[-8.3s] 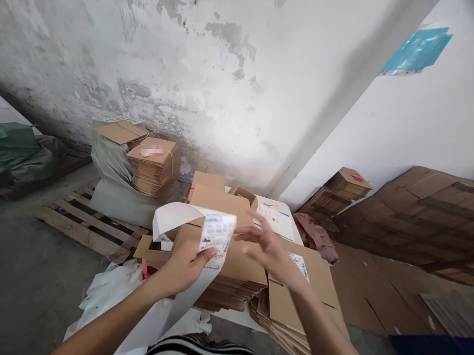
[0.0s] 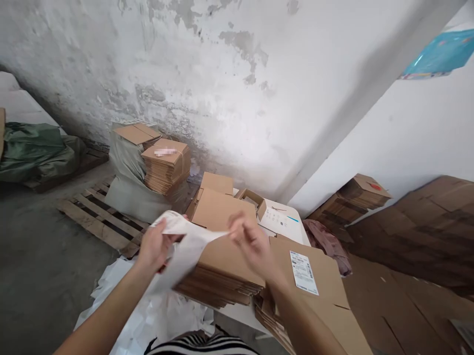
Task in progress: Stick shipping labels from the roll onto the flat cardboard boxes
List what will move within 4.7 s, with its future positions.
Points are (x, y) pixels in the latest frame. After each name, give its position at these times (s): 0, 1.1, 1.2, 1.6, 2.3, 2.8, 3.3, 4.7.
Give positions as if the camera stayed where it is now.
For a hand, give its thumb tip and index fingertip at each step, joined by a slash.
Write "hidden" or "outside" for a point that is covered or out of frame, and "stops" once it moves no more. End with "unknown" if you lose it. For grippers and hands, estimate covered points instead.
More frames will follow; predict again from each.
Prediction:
strip of shipping labels: (180, 245) (205, 235) (208, 238) (196, 249) (188, 249) (200, 235) (200, 246) (218, 239)
flat cardboard box: hidden (230, 233) (230, 233) (230, 233) (233, 239) (256, 251) (310, 279) hidden
white shipping label: (207, 235) (297, 265) (297, 265) (297, 265) (297, 265) hidden hidden hidden
white shipping label: hidden hidden hidden (195, 230) (230, 217) (254, 230) (304, 256) hidden
white shipping label: hidden hidden hidden hidden hidden hidden (202, 222) (319, 264)
left hand: (169, 219)/(178, 214) (213, 238)/(218, 226) (216, 242)/(222, 232) (192, 218)/(202, 221) (196, 232)/(196, 235) (211, 231)/(216, 220) (192, 218)/(199, 218) (230, 255)/(231, 247)

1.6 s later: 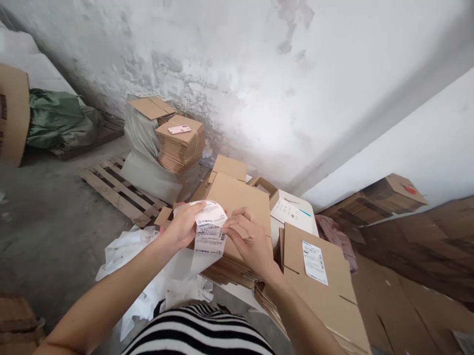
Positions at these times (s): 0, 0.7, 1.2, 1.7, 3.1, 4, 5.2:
strip of shipping labels: (207, 232) (198, 231) (212, 218) (211, 229) (231, 225) (207, 242) hidden
flat cardboard box: (238, 212) (244, 225) (269, 241) (336, 284) hidden hidden hidden
flat cardboard box: hidden hidden hidden hidden (240, 211) (240, 211) (337, 258)
white shipping label: (212, 215) (244, 203) (271, 220) (332, 258) hidden hidden hidden
white shipping label: hidden hidden hidden (215, 206) (336, 263) (336, 263) hidden
white shipping label: hidden hidden hidden hidden (226, 226) (200, 233) (335, 240)
left hand: (205, 201)/(215, 204) (207, 215)/(207, 217) (225, 216)/(230, 206) (205, 200)/(211, 201) (242, 243)/(243, 234) (201, 207)/(213, 205) unknown
right hand: (233, 228)/(230, 230) (255, 217)/(262, 214) unknown

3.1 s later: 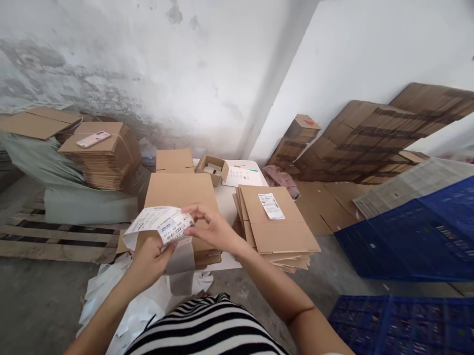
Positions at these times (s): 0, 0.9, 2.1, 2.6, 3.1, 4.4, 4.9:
strip of shipping labels: (164, 229) (145, 260) hidden hidden (132, 243) (134, 269) (131, 249)
flat cardboard box: (181, 202) (181, 202) (274, 201) (277, 216) (277, 216) (277, 216) hidden
flat cardboard box: hidden hidden (182, 215) (182, 215) (182, 215) (182, 215) (278, 210)
white shipping label: (174, 227) (149, 248) (270, 188) (270, 202) (270, 202) (270, 202) hidden
white shipping label: hidden hidden hidden hidden hidden (178, 200) (272, 198)
left hand: (180, 240)/(183, 230) (128, 226)/(144, 217) unknown
right hand: (190, 226)/(188, 209) (145, 235)/(142, 234) (290, 194)/(289, 196) (291, 159)/(304, 140) (262, 193)/(268, 186) (184, 210)/(191, 191) (301, 200)/(303, 200)

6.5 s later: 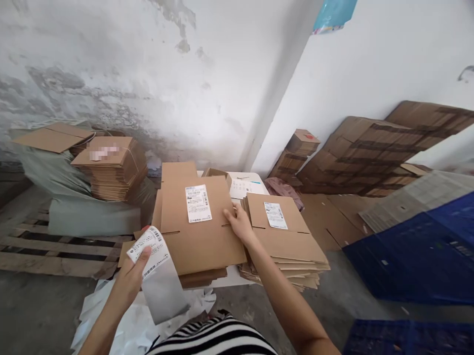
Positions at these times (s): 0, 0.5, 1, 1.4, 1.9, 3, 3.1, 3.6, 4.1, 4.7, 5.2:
strip of shipping labels: (158, 268) (156, 256) (159, 258) (152, 251) (159, 266) hidden hidden (147, 266) (166, 248) (145, 280) (135, 265)
flat cardboard box: (200, 225) (299, 234) (299, 234) (299, 234) (299, 234) (299, 234) (299, 234) hidden hidden hidden hidden
flat cardboard box: hidden (192, 226) (192, 226) (192, 226) (192, 226) (205, 226) (246, 213) (293, 231) stops
white shipping label: (198, 203) (286, 215) (286, 215) (286, 215) (286, 215) (286, 215) hidden hidden hidden hidden hidden
white shipping label: hidden hidden hidden hidden (153, 255) (200, 206) (245, 197) (283, 213) stops
white shipping label: hidden hidden hidden hidden hidden hidden hidden hidden hidden (138, 273) (187, 201)
left hand: (154, 246)/(155, 240) (156, 241)/(161, 236) (157, 245)/(160, 238) (160, 247)/(149, 229) (140, 236)/(158, 231) unknown
right hand: (227, 208)/(227, 203) (266, 211)/(266, 206) (235, 221)/(235, 215) (234, 211)/(233, 207) (170, 250)/(163, 233) (237, 208)/(237, 209) (276, 202)/(272, 203) (268, 208)/(271, 200) (203, 234)/(198, 213) (157, 264)/(153, 246) (194, 186)/(192, 189)

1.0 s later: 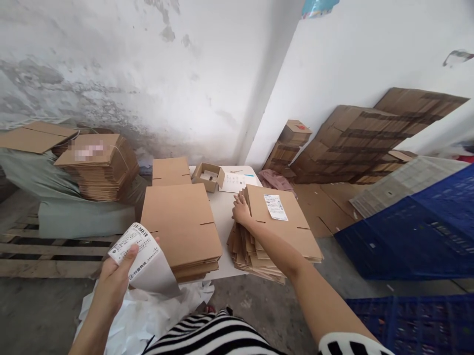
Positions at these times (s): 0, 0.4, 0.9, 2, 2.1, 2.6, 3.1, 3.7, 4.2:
strip of shipping labels: (144, 258) (136, 252) (143, 266) hidden hidden (134, 267) (150, 248) (129, 282) (122, 267)
flat cardboard box: (180, 224) (180, 224) (180, 224) (196, 222) (236, 207) (282, 222) stops
white shipping label: hidden hidden (134, 256) (189, 203) (235, 191) (272, 205) stops
white shipping label: hidden hidden hidden hidden hidden hidden hidden (116, 276) (171, 199)
left hand: (141, 245)/(146, 238) (143, 247)/(133, 230) (123, 237)/(143, 231) unknown
right hand: (226, 216)/(227, 209) (225, 206)/(224, 202) (153, 250)/(146, 233) (226, 203)/(227, 204) (265, 195)/(261, 196) (258, 201)/(262, 193) (188, 231)/(184, 210) (139, 265)/(135, 246) (179, 183)/(178, 186)

